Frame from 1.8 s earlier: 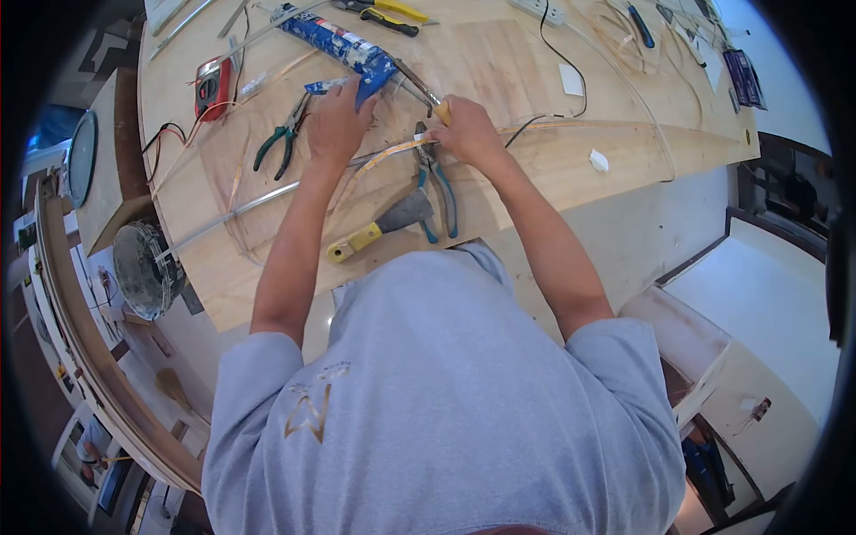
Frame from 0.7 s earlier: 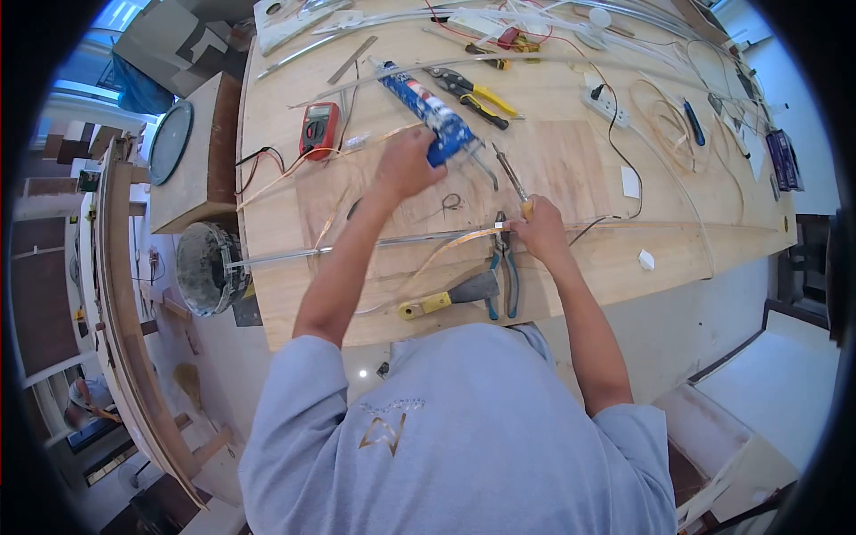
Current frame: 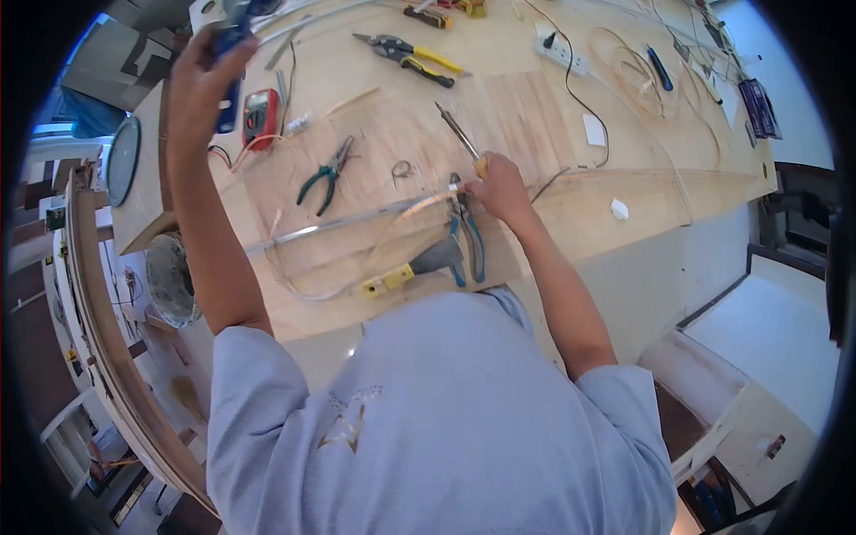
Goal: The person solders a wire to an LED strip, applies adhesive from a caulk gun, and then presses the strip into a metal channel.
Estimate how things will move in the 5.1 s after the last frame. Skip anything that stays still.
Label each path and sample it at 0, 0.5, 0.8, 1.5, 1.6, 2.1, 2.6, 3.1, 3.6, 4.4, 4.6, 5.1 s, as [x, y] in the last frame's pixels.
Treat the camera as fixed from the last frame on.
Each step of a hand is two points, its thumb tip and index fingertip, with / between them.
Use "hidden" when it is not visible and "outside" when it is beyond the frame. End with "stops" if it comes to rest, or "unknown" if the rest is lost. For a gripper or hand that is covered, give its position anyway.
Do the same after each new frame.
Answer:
blue caulk gun with cartridge: [238, 20] [271, 82] [329, 104] [397, 102] [401, 103] [408, 100] [427, 91] [384, 87] [370, 123] [429, 86] stops
left hand: [254, 37]/[246, 29] [304, 102]/[281, 96] [349, 147]/[331, 126] [399, 158]/[393, 125] [401, 156]/[395, 125] [402, 154]/[400, 126] [409, 145]/[412, 113] [380, 138]/[375, 112] [344, 195]/[347, 158] [397, 137]/[410, 110] [403, 143]/[413, 116] [412, 141]/[418, 113]

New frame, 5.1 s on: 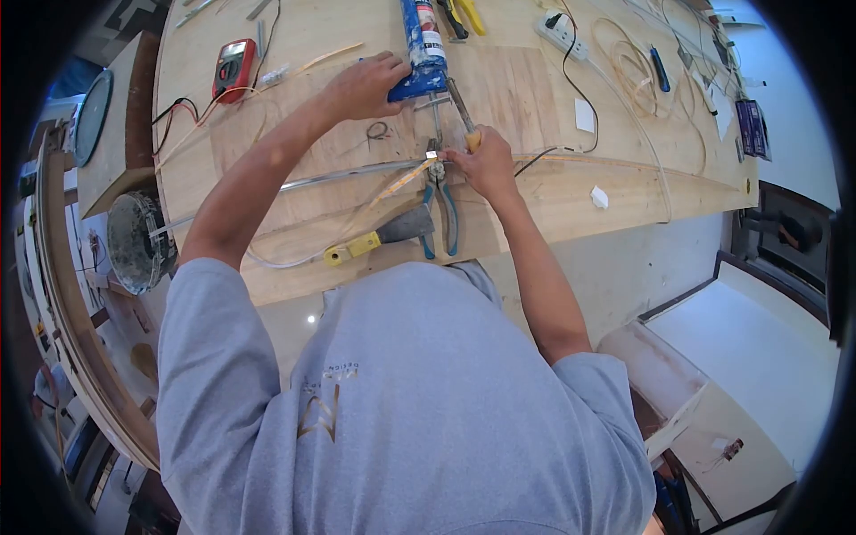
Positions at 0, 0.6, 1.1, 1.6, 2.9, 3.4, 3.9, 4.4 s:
soldering iron with wooden handle: [467, 119] [465, 119] [461, 122] [461, 123] [457, 124] [455, 137] stops
left hand: [394, 102]/[405, 73] [397, 102]/[403, 75] [404, 104]/[405, 77] [400, 108]/[398, 71] [423, 168]/[427, 150] [423, 167]/[428, 152] [423, 165]/[427, 146] [425, 166]/[428, 144]

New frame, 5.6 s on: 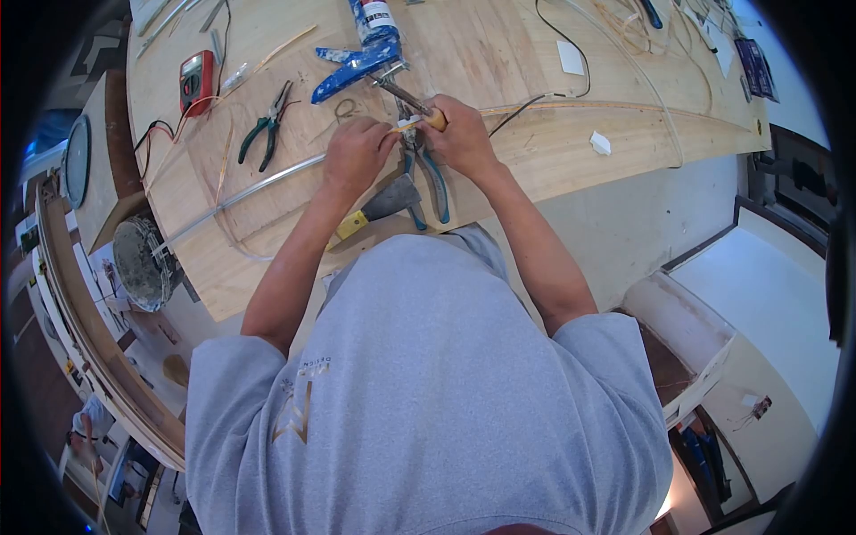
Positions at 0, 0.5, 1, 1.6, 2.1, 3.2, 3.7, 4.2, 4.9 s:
blue caulk gun with cartridge: [377, 27] [377, 27] [377, 27] [377, 27] [377, 27] [374, 16] outside outside outside
soldering iron with wooden handle: [420, 106] [419, 108] [418, 108] [433, 102] [432, 101] [412, 87] [412, 64] [440, 28] [445, 47]
orange LED strip with lead wire: [400, 128] [400, 128] [399, 128] [398, 128] [397, 129] [388, 146] stops
left hand: [396, 138]/[388, 130] [396, 136]/[391, 130] [397, 135]/[393, 106] [397, 136]/[397, 107] [397, 138]/[394, 112] [364, 82]/[356, 44] [357, 56]/[357, 14] [345, 35]/outside [337, 59]/[352, 18]
right hand: [423, 127]/[427, 114] [423, 126]/[428, 116] [423, 124]/[428, 116] [424, 122]/[433, 114] [423, 122]/[433, 115] [403, 117]/[414, 106] [404, 85]/[415, 59] [419, 63]/[416, 41] [412, 86]/[410, 78]

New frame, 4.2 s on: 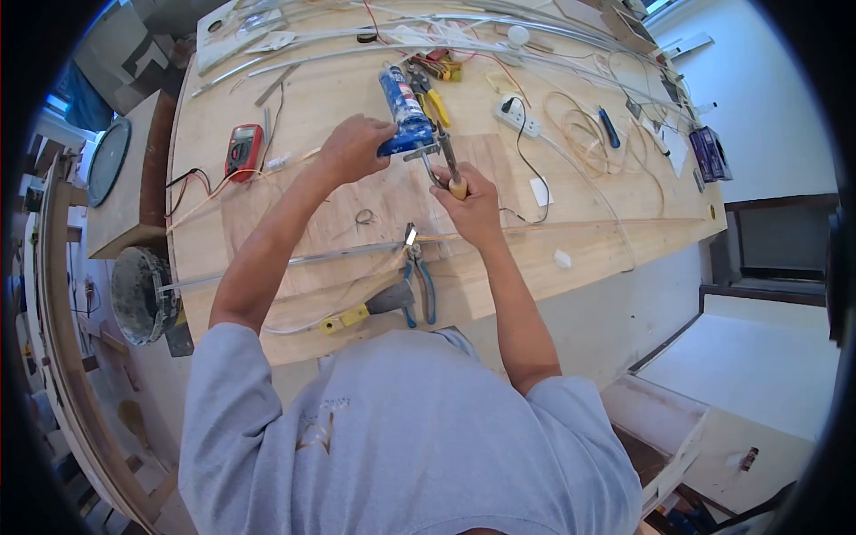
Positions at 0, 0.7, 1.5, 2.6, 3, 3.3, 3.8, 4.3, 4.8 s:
blue caulk gun with cartridge: [408, 112] [402, 125] [399, 138] stops
soldering iron with wooden handle: [452, 167] [451, 181] [446, 145] [479, 148] [477, 149] [480, 166] [496, 161] [460, 167] [444, 176]
left hand: [382, 157]/[393, 129] [370, 174]/[387, 143] [376, 188]/[389, 156] [376, 187]/[383, 156] [386, 182]/[393, 154] [386, 182]/[390, 154] [369, 193]/[366, 174] [379, 251]/[375, 243] [406, 264]/[399, 251]
right hand: [434, 192]/[435, 175] [425, 208]/[424, 202] [415, 155]/[420, 160] [482, 167]/[487, 154] [474, 174]/[479, 162] [486, 185]/[492, 173] [497, 178]/[503, 167] [475, 180]/[479, 166] [445, 199]/[456, 200]

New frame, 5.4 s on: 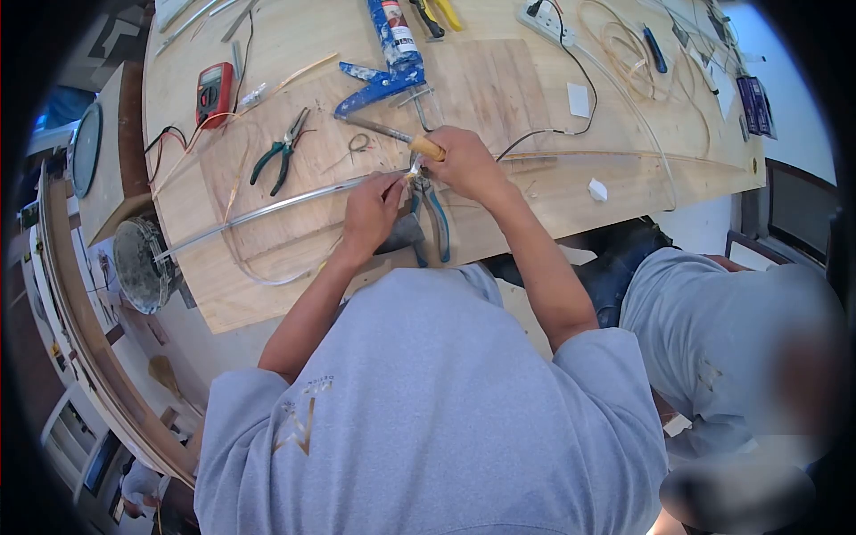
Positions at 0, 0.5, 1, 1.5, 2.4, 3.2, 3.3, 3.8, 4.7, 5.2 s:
soldering iron with wooden handle: [408, 138] [417, 141] [421, 150] [420, 151] [420, 141] [419, 136] stops
orange LED strip with lead wire: [408, 179] [407, 164] [408, 163] [408, 164] [407, 173] [406, 165] stops
left hand: [403, 183]/[402, 175] [402, 174]/[401, 165] [402, 171]/[398, 167] [403, 172]/[399, 166] [398, 190]/[394, 176] [405, 176]/[404, 160] [407, 175]/[403, 158] [414, 172]/[415, 156] stops

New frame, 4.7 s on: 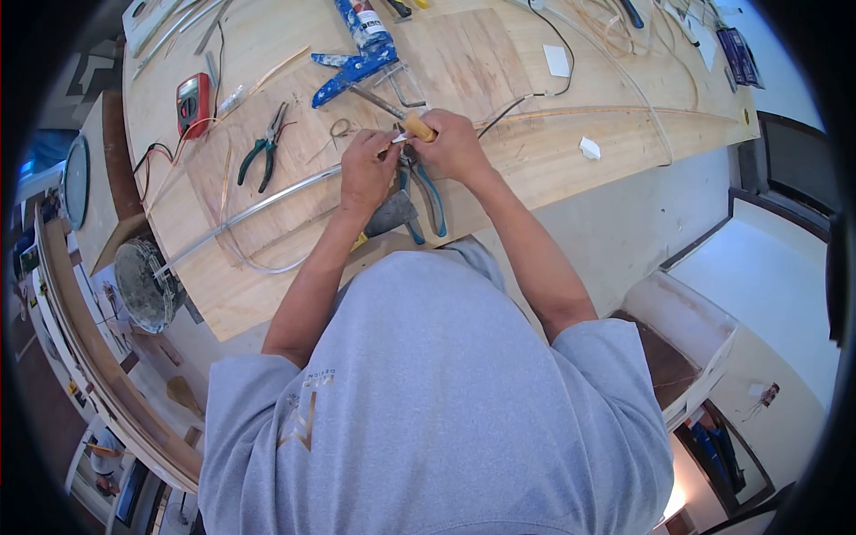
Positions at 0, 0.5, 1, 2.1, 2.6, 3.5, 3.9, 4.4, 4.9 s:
soldering iron with wooden handle: [401, 115] [404, 109] [431, 90] stops
orange LED strip with lead wire: [396, 140] [395, 140] [388, 145] [386, 144] [392, 145] [391, 141] [391, 142] [383, 147] [381, 152]
left hand: [400, 146]/[399, 132] [400, 145]/[398, 133] [395, 147]/[388, 129] [379, 150]/[377, 143] [390, 151]/[385, 147] [389, 144]/[382, 145] [389, 146]/[382, 145] [361, 102]/[350, 87] [352, 186]/[342, 175]
right hand: [411, 139]/[415, 130] [408, 137]/[420, 133] [406, 135]/[437, 119] [407, 136]/[445, 107] [408, 134]/[442, 106] [405, 135]/[444, 106] [406, 135]/[455, 102] stops

